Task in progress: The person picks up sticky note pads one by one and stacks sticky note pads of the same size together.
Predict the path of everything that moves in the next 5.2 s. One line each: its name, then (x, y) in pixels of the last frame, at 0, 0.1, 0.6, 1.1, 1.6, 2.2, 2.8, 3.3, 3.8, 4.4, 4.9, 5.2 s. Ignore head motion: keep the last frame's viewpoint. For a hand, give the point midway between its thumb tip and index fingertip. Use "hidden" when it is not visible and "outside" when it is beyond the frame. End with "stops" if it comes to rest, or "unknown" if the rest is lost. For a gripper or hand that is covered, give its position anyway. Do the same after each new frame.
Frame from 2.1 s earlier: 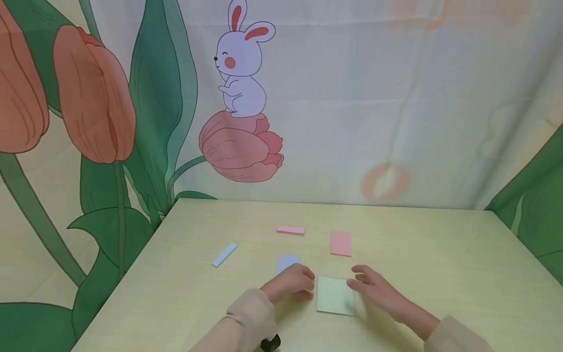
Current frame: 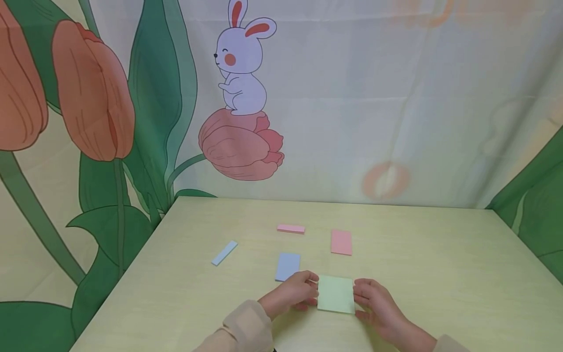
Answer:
right hand: (340, 270) (340, 271) (342, 275) (345, 276) (343, 268) (344, 260) (343, 260) stops

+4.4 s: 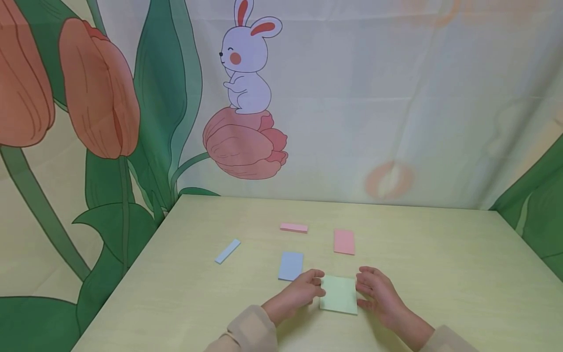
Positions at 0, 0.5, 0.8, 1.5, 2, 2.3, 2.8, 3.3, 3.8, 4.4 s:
left hand: (314, 271) (312, 273) (310, 274) (286, 258) (274, 256) (274, 257) (276, 258) (275, 259) (274, 261) (277, 258)
right hand: (344, 259) (344, 260) (343, 257) (327, 257) (309, 258) (303, 257) (297, 256) (295, 256) (295, 258) (302, 256)

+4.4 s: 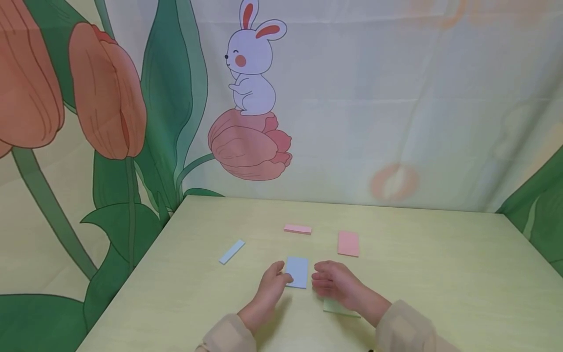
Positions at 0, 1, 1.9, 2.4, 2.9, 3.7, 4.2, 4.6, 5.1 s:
left hand: (281, 259) (308, 250) (319, 249) (325, 244) (325, 243) (325, 246) (326, 248) stops
right hand: (306, 257) (331, 246) (348, 236) (347, 232) (347, 233) (343, 236) (343, 238) (342, 244) (339, 251)

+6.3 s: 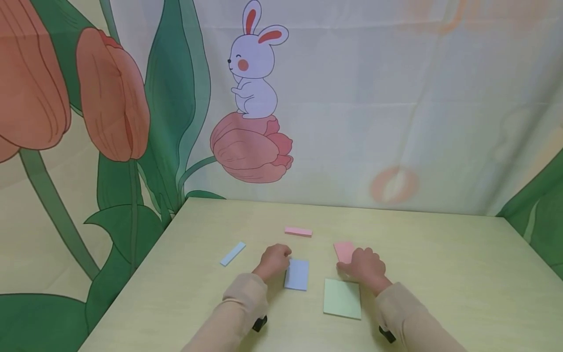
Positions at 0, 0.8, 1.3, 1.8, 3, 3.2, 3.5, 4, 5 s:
pink rectangular sticky note pad: (346, 254) (345, 255) (346, 254) (340, 256) (317, 265) (313, 268) (309, 273) (304, 278) (302, 281)
right hand: (334, 256) (335, 257) (336, 258) (333, 255) (315, 259) (312, 262) (309, 265) (305, 269) (301, 270)

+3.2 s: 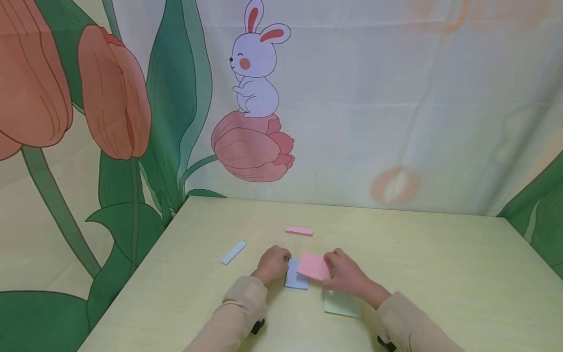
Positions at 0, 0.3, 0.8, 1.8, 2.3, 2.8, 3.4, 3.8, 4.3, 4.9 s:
pink rectangular sticky note pad: (313, 267) (310, 272) (305, 277) (303, 280) (301, 280) (300, 279) (297, 278) stops
right hand: (313, 261) (309, 264) (306, 269) (301, 269) (301, 268) (300, 266) (296, 264) (295, 262) (293, 262) (292, 259)

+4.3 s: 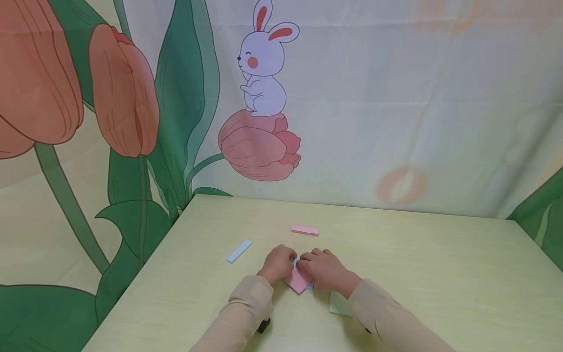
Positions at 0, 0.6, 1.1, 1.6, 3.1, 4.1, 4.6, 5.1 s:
right hand: (299, 262) (297, 259) (300, 250) (304, 257) (300, 256) (300, 255) (302, 254) (308, 255)

